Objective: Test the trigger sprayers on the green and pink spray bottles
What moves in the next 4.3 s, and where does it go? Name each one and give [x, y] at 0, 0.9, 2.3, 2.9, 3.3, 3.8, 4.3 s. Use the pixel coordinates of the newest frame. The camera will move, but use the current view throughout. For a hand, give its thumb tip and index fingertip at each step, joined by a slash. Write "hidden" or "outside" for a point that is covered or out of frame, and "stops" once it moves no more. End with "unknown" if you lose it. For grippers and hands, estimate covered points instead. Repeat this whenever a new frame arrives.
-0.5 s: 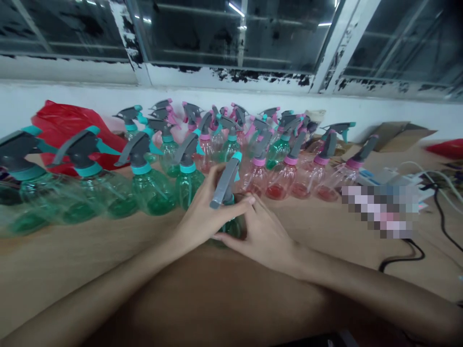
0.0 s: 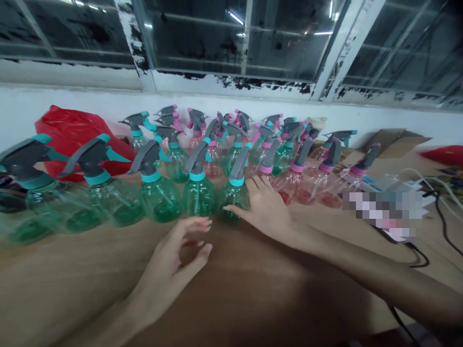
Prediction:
green spray bottle: [236, 187] [233, 180] [239, 176] stops
pink spray bottle: [265, 172] [265, 172] [263, 172] [275, 189] [272, 235] [265, 240] [263, 234]
left hand: [208, 241]/[208, 224] [208, 217]/[212, 194] [247, 229]/[248, 210] [254, 221]/[253, 205] [301, 235]/[292, 193] [273, 232]/[285, 211] [271, 230]/[280, 223]
right hand: [227, 207]/[242, 187] [224, 196]/[241, 178] [256, 183]/[265, 169] [271, 203]/[275, 182] [263, 279]/[261, 228] [278, 256]/[272, 221] [273, 242]/[266, 225]

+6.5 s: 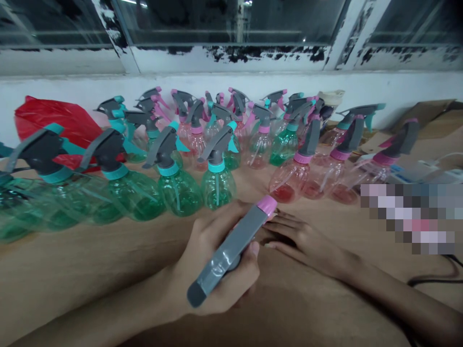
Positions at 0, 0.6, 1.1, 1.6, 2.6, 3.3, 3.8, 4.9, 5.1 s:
pink spray bottle: [231, 257] [232, 253] [225, 234] [226, 232] [226, 233] [224, 234] [226, 232] stops
left hand: [252, 244]/[279, 220] [252, 244]/[273, 230] [236, 224]/[250, 222] [237, 222]/[252, 213] [241, 224]/[256, 217] [240, 221]/[252, 218] [243, 222]/[260, 209] [249, 211]/[251, 215] [249, 211]/[250, 219]

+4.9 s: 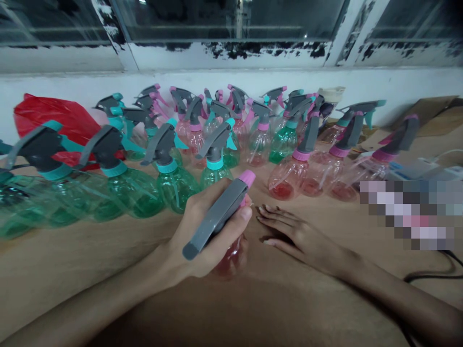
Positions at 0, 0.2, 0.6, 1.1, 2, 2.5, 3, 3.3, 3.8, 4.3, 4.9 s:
pink spray bottle: [223, 227] [224, 227] [224, 227] [244, 224] [263, 178] [256, 166] [256, 162] stops
pink spray bottle: [299, 161] [299, 161] [299, 161] [299, 161] [299, 161] [299, 161] [299, 161] [299, 161] [325, 155] [325, 221] [214, 229]
left hand: [246, 207]/[248, 212] [246, 207]/[247, 215] [251, 213]/[255, 191] [268, 204]/[266, 192] [228, 247]/[230, 233] [236, 248]/[247, 247] [252, 225]/[261, 223] [264, 208]/[270, 200] [265, 207]/[269, 201] [321, 227]/[316, 181] [228, 214]/[235, 211]
right hand: [269, 242]/[258, 218] [269, 243]/[258, 218] [269, 243]/[256, 218] [269, 267]/[259, 220] [251, 195]/[265, 167] [247, 180]/[260, 160] [283, 181]/[284, 165] [303, 168]/[314, 150] [289, 175]/[299, 157] [270, 275]/[284, 222] [256, 250]/[249, 219]

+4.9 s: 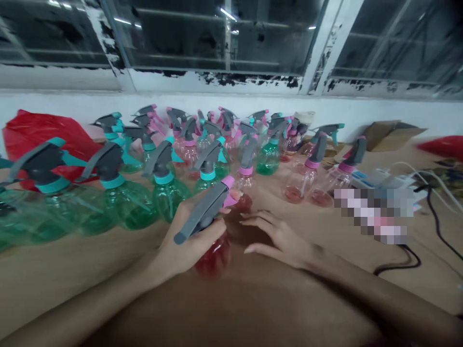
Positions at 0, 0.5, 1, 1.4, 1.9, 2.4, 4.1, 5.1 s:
left hand: [221, 219]/[227, 215] [216, 220]/[211, 226] unknown
right hand: [247, 253]/[240, 225] [250, 248]/[241, 228] [252, 250]/[242, 229] [257, 245]/[246, 235] stops

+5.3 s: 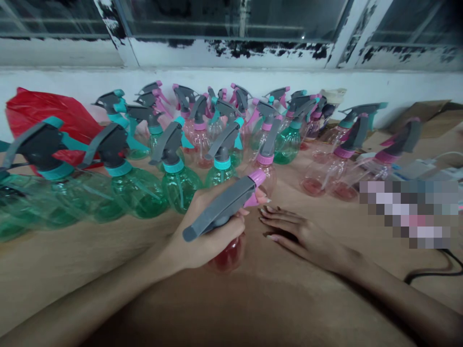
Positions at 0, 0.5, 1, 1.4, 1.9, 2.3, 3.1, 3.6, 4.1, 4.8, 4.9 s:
pink spray bottle: [225, 218] [224, 219] [224, 218] [225, 218] [226, 219] [225, 218] [296, 218] [323, 189] [303, 163] [300, 158] [300, 158]
left hand: [239, 218]/[234, 221] [238, 215]/[247, 215] [240, 217]/[246, 214] [239, 216]/[246, 212] [239, 216]/[242, 221] [240, 213]/[234, 218] [323, 207]/[322, 187] [310, 222]/[310, 190] [283, 243]/[300, 245] [288, 214]/[301, 210] [289, 211]/[302, 208]
right hand: [274, 240]/[259, 225] [273, 240]/[259, 224] [273, 240]/[259, 226] [273, 240]/[259, 225] [273, 241]/[259, 226] [273, 241]/[259, 223] [283, 275]/[283, 211] [309, 211]/[317, 185] [290, 180]/[304, 160] [333, 171]/[332, 165] [351, 168]/[350, 163]

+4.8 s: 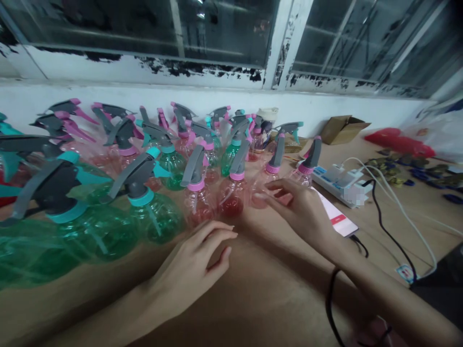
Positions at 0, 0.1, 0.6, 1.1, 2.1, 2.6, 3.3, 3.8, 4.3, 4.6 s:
pink spray bottle: [271, 173] [271, 173] [269, 173] [267, 227] [152, 297] [151, 297] [150, 297] [146, 293] [153, 292] [152, 293]
left hand: [224, 247]/[237, 240] [225, 244]/[238, 238] [230, 247]/[241, 242] [249, 250]/[248, 209] [166, 283]/[182, 283] unknown
right hand: [263, 195]/[266, 186] [277, 189]/[279, 183] [262, 177]/[271, 169] [250, 251]/[258, 222] [221, 283]/[213, 254] [220, 266]/[210, 243] [217, 277]/[209, 251] [217, 284]/[208, 250] [221, 286]/[209, 249] [222, 287]/[209, 253]

